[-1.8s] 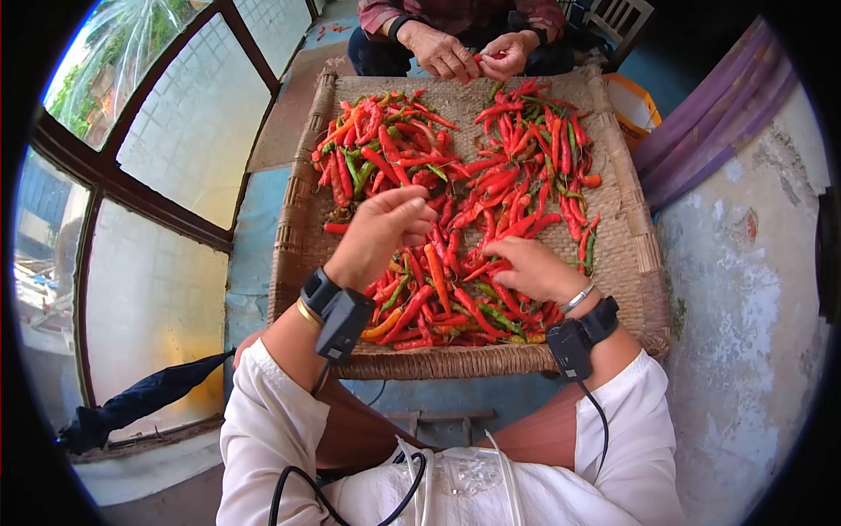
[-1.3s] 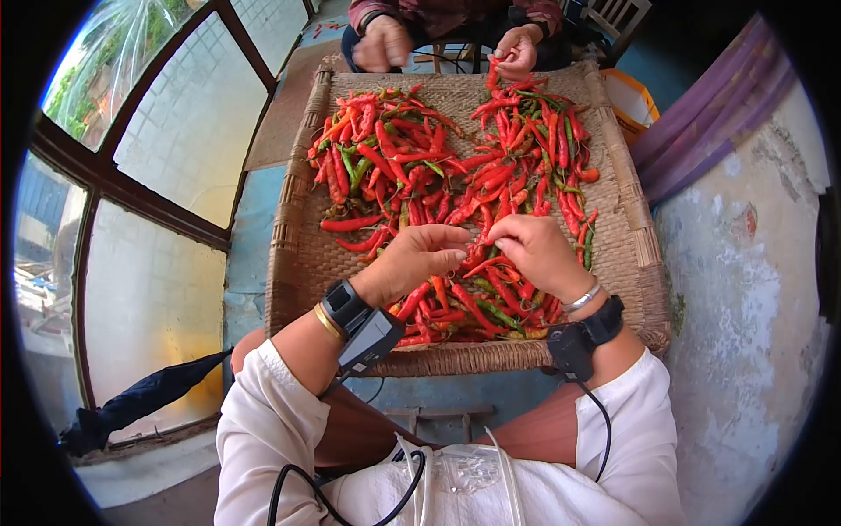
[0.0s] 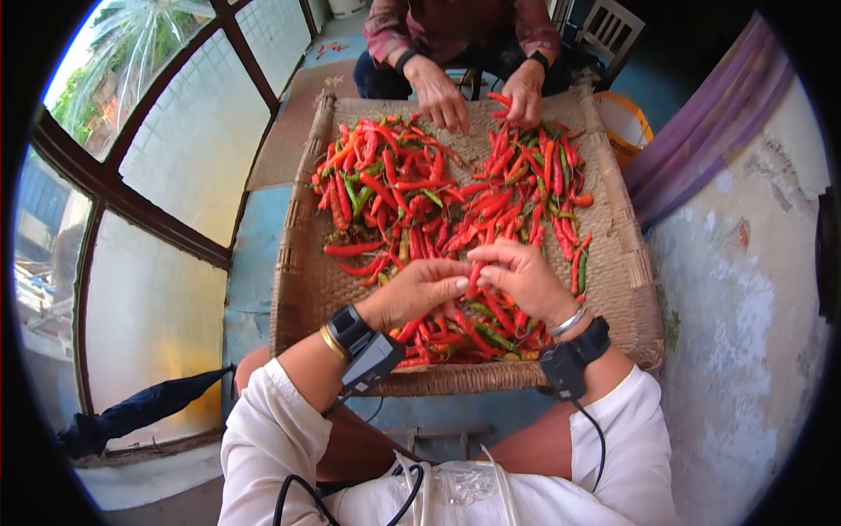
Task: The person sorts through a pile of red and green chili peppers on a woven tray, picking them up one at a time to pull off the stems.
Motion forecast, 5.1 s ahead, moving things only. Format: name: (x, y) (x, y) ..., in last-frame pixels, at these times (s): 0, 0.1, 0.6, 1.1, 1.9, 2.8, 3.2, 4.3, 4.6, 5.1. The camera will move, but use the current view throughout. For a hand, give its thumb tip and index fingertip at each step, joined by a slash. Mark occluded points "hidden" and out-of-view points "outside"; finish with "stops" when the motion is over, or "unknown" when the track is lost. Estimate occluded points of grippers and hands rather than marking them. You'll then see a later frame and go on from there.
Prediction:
green chili pepper: hidden hidden hidden hidden hidden (469, 284) (422, 191) (436, 193) stops
large red chili pepper: hidden hidden hidden hidden hidden hidden hidden (485, 301) (422, 193) (399, 220)
left hand: (467, 285)/(476, 278) (471, 291)/(476, 292) (415, 220)/(433, 228) (456, 285)/(462, 279) (439, 266)/(443, 265) (462, 290)/(467, 288) (419, 229)/(421, 215) (463, 285)/(471, 285) (391, 204)/(388, 189) (433, 242)/(445, 240)
right hand: (483, 272)/(470, 259) (480, 277)/(466, 262) (496, 275)/(485, 264) (479, 341)/(467, 331) (481, 302)/(463, 277) (483, 283)/(471, 280) (509, 258)/(510, 239) (496, 315)/(493, 303) (522, 305)/(514, 289) (517, 335)/(518, 315)

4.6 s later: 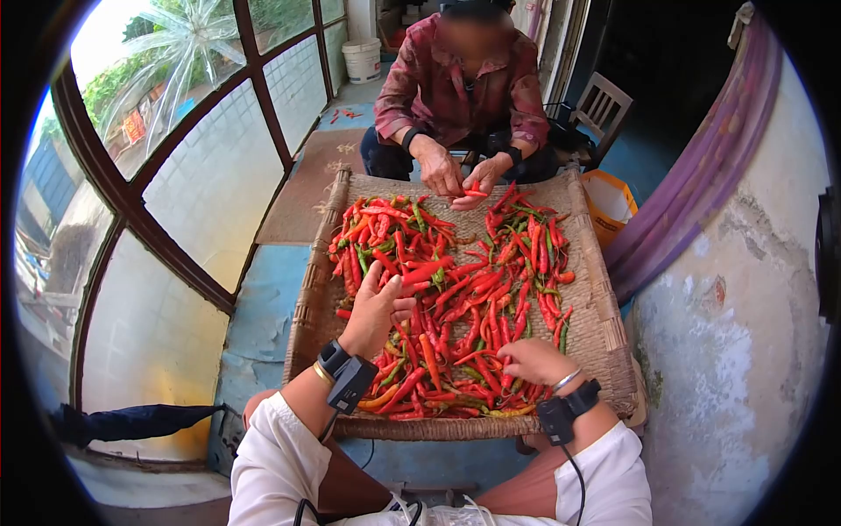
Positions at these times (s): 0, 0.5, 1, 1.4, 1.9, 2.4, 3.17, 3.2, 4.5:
large red chili pepper: (426, 271) (404, 295) stops
long orange-red chili pepper: hidden hidden (482, 357) (486, 350) (473, 311) hidden hidden hidden hidden
yellow-orange chili pepper: hidden hidden hidden hidden hidden hidden (461, 351) (457, 334) (416, 267)
left hand: (402, 280)/(398, 267) (433, 313)/(443, 312) (462, 357)/(470, 347) (465, 379)/(472, 366) (456, 343)/(457, 349) (462, 368)/(465, 357) (445, 344)/(445, 345) (442, 335)/(443, 338) (449, 364)/(448, 360)
right hand: (506, 368)/(500, 355) (502, 394)/(504, 377) (484, 376)/(488, 367) (496, 336)/(492, 334) (526, 311)/(520, 313) (493, 392)/(490, 383) (488, 371)/(490, 363) (489, 369)/(491, 361) (482, 356)/(478, 352)

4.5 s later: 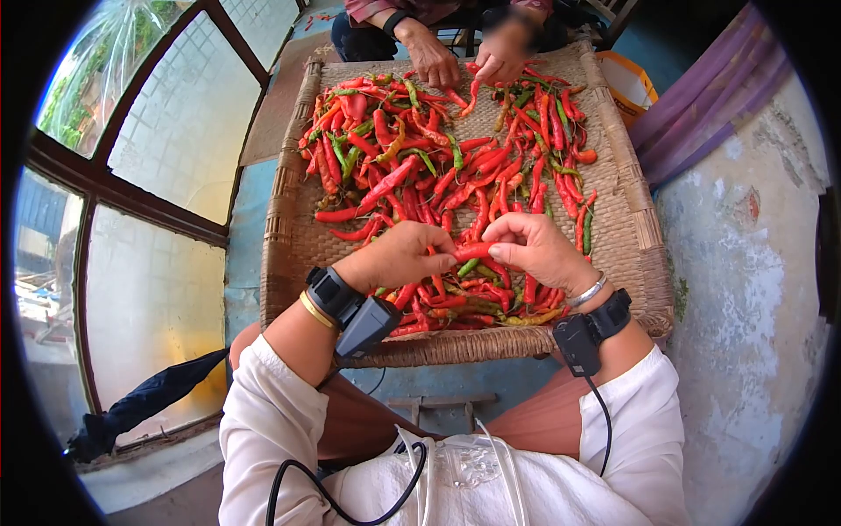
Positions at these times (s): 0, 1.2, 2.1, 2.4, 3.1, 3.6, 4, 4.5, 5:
plump red chili pepper: (473, 250) (415, 211) (415, 211) (415, 211) hidden hidden hidden hidden hidden
orange chili pepper: hidden hidden (476, 249) (486, 264) (454, 177) (433, 157) (433, 157) (433, 157) hidden
thick red chili pepper: hidden hidden hidden hidden hidden hidden hidden (483, 262) (444, 166)
left hand: (450, 265)/(449, 260) (416, 288)/(404, 275) (440, 213)/(450, 199) (477, 286)/(487, 258) (420, 184)/(437, 182) (450, 231)/(461, 226) (461, 251)/(470, 240) (469, 278)/(478, 265) (436, 202)/(445, 202)
right hand: (492, 252)/(487, 246) (492, 279)/(488, 265) (495, 240)/(492, 241) (500, 230)/(478, 240) (542, 191)/(528, 198) (521, 272)/(526, 258) (515, 274)/(508, 261) (503, 236)/(494, 245) (562, 185)/(547, 196)

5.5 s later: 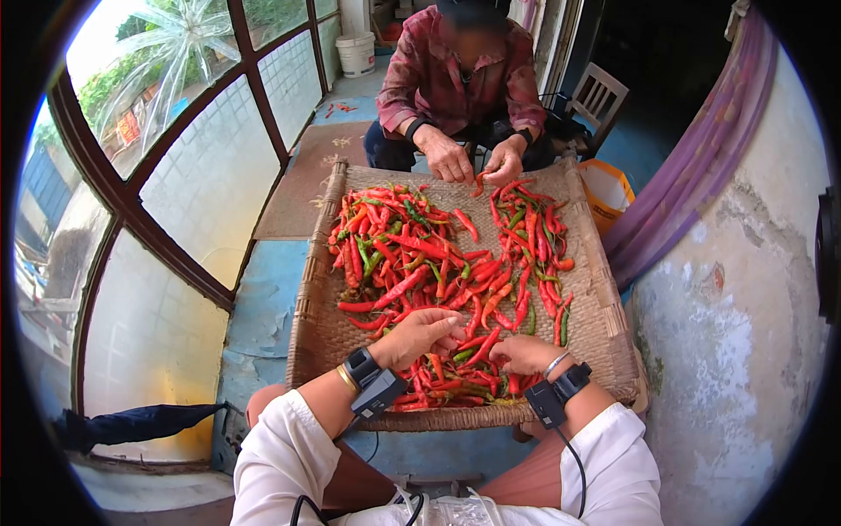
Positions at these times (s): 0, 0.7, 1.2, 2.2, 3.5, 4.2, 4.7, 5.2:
red chili pepper: hidden hidden hidden (479, 336) (416, 244) stops
left hand: (454, 318)/(462, 320) (464, 344)/(471, 330) (473, 353)/(476, 350) (469, 351)/(467, 360) (462, 336)/(468, 326) (425, 288)/(423, 280) (447, 309)/(455, 312) (448, 309)/(455, 313)
right hand: (501, 370)/(492, 356) (495, 344)/(490, 338) (479, 351)/(472, 341) (497, 320)/(493, 320) (485, 339)/(483, 331) (494, 322)/(491, 315) (532, 302)/(539, 295) (527, 350)/(537, 345)

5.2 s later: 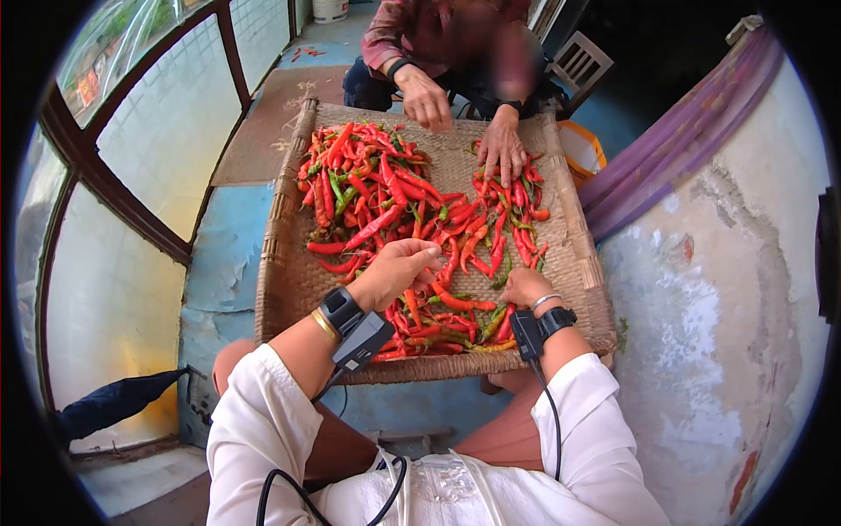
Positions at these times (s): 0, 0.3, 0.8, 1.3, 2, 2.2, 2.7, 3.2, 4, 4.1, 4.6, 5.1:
long red chili pepper: (505, 323) (505, 328) (475, 279) hidden hidden hidden hidden hidden hidden hidden hidden hidden
yellow-green chili pepper: (493, 325) (493, 325) (493, 325) (493, 325) (463, 272) (467, 266) hidden hidden hidden hidden hidden hidden
glossy red chili pepper: hidden hidden hidden hidden hidden hidden hidden hidden hidden hidden (421, 242) (463, 227)
left hand: (434, 247)/(439, 252) (435, 251)/(439, 254) (456, 284)/(459, 281) (447, 282)/(450, 280) (452, 284)/(453, 277) (451, 277)/(452, 285) (406, 220)/(412, 218) (401, 217)/(407, 217) (414, 238)/(418, 234) (396, 227)/(395, 222) (399, 245)/(391, 236) (429, 261)/(431, 251)
right hand: (503, 297)/(513, 293) (500, 302)/(505, 290) (492, 250)/(490, 245) (501, 285)/(497, 268) (465, 244)/(463, 246) (475, 236)/(471, 237) (446, 236)/(442, 230) (418, 246)/(419, 242) (542, 195)/(539, 189) (545, 193)/(554, 182) (443, 241)/(441, 233) (463, 220)/(460, 228)

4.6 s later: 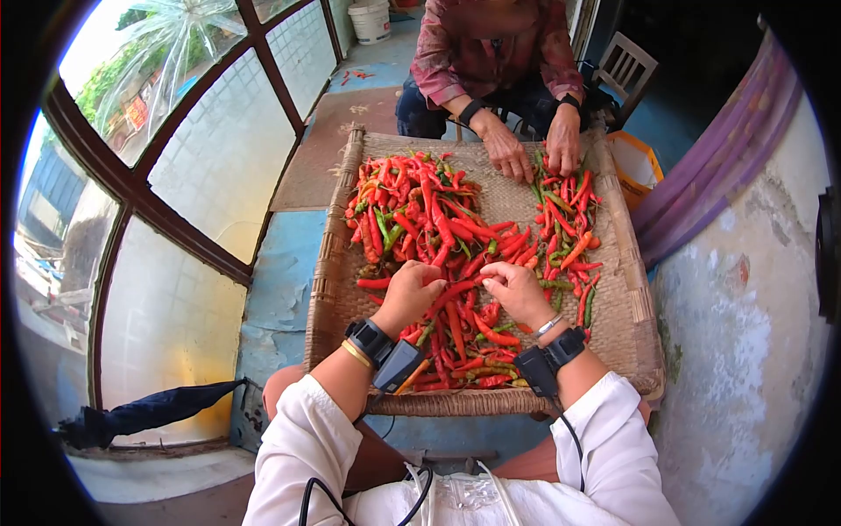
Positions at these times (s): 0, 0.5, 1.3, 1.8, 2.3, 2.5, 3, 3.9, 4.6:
glossy red chili pepper: (457, 289) (496, 277) (528, 225) stops
curved red chili pepper: hidden hidden (468, 296) (485, 285) (556, 218) stops
red chili pepper: hidden hidden hidden hidden hidden hidden (477, 315) (507, 233) (508, 197)
left hand: (443, 284)/(436, 274) (470, 303)/(473, 291) (460, 324)/(458, 312) (463, 305)/(465, 297) (459, 314)/(457, 306) (460, 318)/(458, 311) (473, 313)/(476, 294) (453, 322)/(443, 312) (437, 337)/(426, 326)
right hand: (486, 281)/(485, 271) (505, 260)/(502, 268) (476, 301)/(475, 288) (489, 292)/(482, 289) (511, 287)/(519, 290) (494, 336)/(502, 323) (497, 326)/(500, 321) (524, 252)/(518, 227) (475, 310)/(469, 308)

